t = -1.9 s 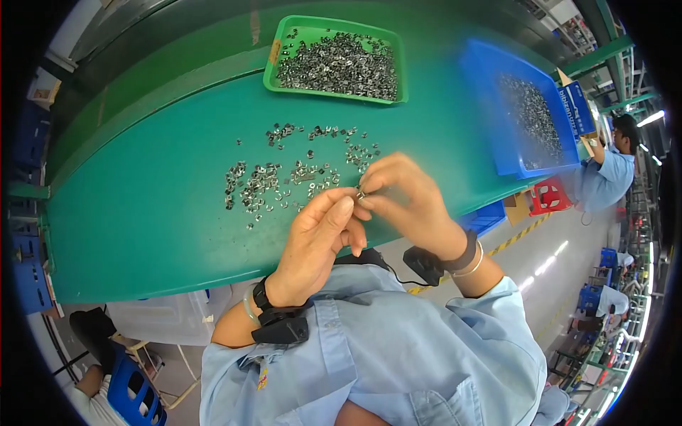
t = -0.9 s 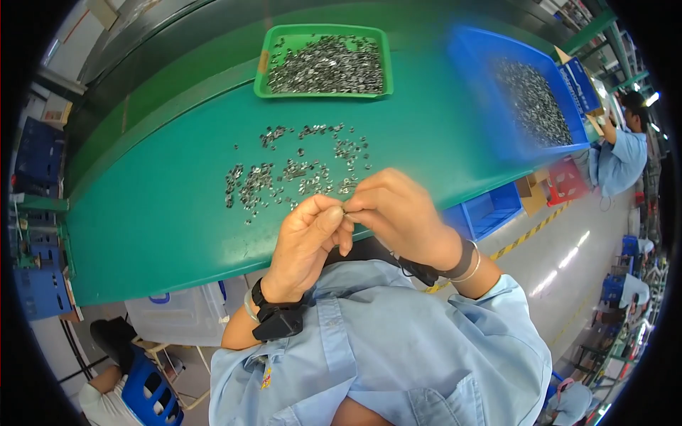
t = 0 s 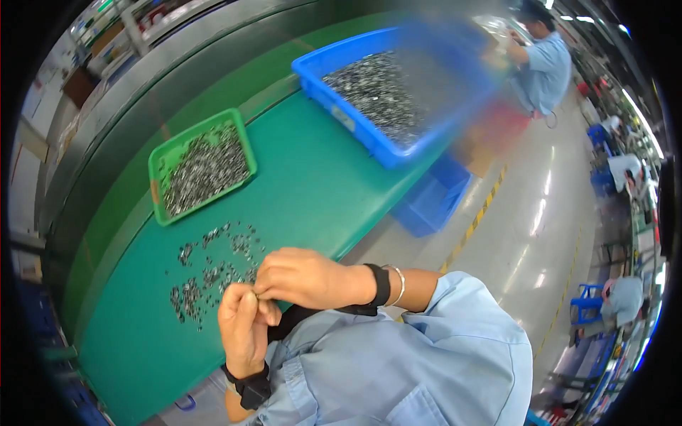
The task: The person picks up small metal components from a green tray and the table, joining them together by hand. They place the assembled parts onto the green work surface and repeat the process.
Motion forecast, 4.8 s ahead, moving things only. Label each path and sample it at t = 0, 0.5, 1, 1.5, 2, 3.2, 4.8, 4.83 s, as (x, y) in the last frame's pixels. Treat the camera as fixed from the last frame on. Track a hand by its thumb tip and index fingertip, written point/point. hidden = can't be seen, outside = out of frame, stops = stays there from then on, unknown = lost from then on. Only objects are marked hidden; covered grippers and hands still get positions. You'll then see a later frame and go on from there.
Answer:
small metal clip: (257, 295) (263, 291) (251, 272) hidden hidden hidden hidden hidden
left hand: (248, 294)/(256, 297) (247, 294)/(258, 291) (240, 277)/(253, 275) (237, 289)/(244, 286) unknown
right hand: (268, 296)/(265, 291) (272, 291)/(267, 285) (259, 266)/(256, 261) (351, 79)/(345, 67) (386, 99)/(382, 94) (291, 213)/(277, 209) (342, 110)/(337, 96) (355, 103)/(350, 90)

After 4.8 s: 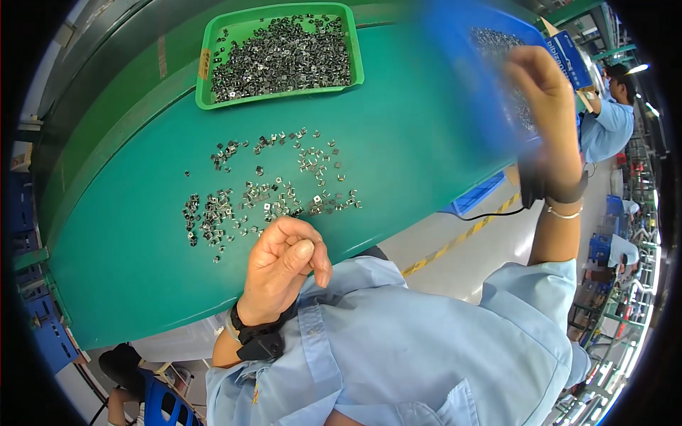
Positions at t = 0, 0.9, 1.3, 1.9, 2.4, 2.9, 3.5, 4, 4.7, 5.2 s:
small metal clip: hidden (338, 152) (337, 163) (303, 216) (298, 218) (295, 232) (296, 239) (302, 243) (319, 243) (319, 245)
right hand: (502, 74)/(504, 61) (351, 152)/(345, 142) (349, 171)/(343, 160) (313, 229)/(304, 212) (306, 229)/(298, 216) (305, 239)/(303, 225) (305, 247)/(301, 235) (312, 246)/(309, 239) (329, 247)/(325, 240) (329, 247)/(329, 242)

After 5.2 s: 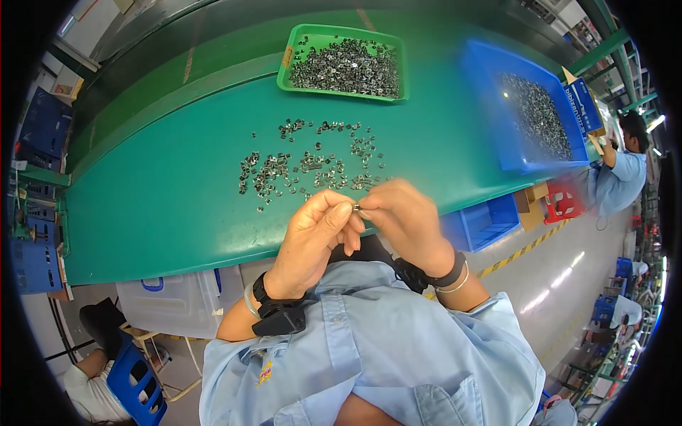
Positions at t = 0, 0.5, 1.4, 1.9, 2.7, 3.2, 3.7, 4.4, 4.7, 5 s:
small metal clip: hidden hidden hidden hidden (375, 136) (359, 177) (355, 204) (360, 208) stops
left hand: (343, 205)/(351, 212) (337, 208)/(346, 215) (337, 205)/(346, 214) (342, 210)/(349, 214) (332, 206)/(346, 202) (338, 190)/(354, 189) (344, 200)/(353, 201) (350, 206)/(360, 210) stops

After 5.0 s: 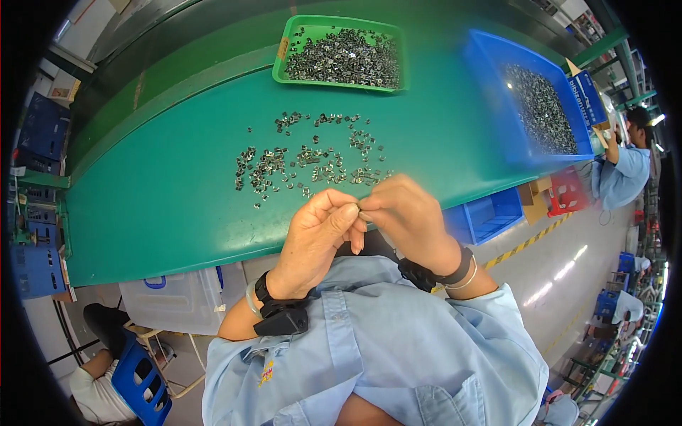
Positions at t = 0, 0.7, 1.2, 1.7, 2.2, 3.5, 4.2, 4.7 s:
left hand: (347, 204)/(356, 209) (354, 208)/(357, 217) (349, 209)/(354, 217) (345, 205)/(353, 212) (340, 195)/(353, 191) (341, 190)/(356, 187) (337, 192)/(353, 195) (331, 189)/(350, 195)
right hand: (366, 216)/(368, 204) (373, 220)/(373, 211) (365, 224)/(371, 214) (367, 213)/(370, 208) (381, 139)/(384, 135) (366, 197)/(367, 184) (365, 200)/(366, 188) (354, 200)/(355, 188)

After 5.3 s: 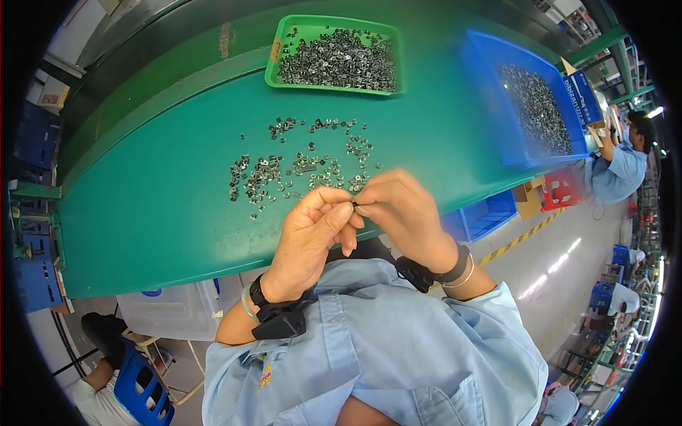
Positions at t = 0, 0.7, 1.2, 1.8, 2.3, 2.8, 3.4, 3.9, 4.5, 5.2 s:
small metal clip: (355, 203) (350, 207) (355, 214) (360, 214) (362, 220) (366, 214) (367, 212) hidden hidden hidden
left hand: (342, 206)/(353, 201) (338, 206)/(349, 205) (338, 208)/(346, 211) (343, 207)/(354, 213) (344, 213)/(354, 216) (350, 207)/(359, 216) (352, 210)/(361, 214) (337, 204)/(350, 197) (333, 209)/(346, 205) (334, 207)/(347, 205)
right hand: (361, 209)/(364, 198) (359, 211)/(360, 201) (361, 218)/(362, 205) (367, 219)/(371, 210) (367, 223)/(370, 217) (370, 218)/(376, 212) (370, 218)/(378, 211) (380, 70)/(382, 67) (399, 183)/(393, 172) (395, 158)/(396, 149)

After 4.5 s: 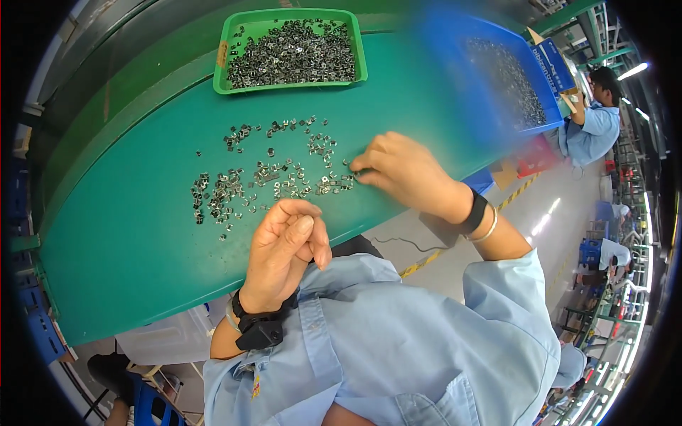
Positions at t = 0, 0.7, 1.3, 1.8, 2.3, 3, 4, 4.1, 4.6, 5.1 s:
small metal clip: hidden (349, 146) (346, 190) (345, 200) (339, 203) (342, 225) (348, 232) (348, 231) (348, 228) hidden
left hand: (302, 219)/(315, 211) (302, 217)/(317, 212) (335, 192)/(347, 189) unknown
right hand: (370, 176)/(361, 167) (361, 150)/(361, 141) (360, 195)/(358, 183) (352, 205)/(351, 193) (347, 206)/(349, 195) (348, 229)/(352, 220) (352, 235)/(357, 229) (352, 232)/(357, 228) (351, 231)/(357, 224) (350, 59)/(351, 56)

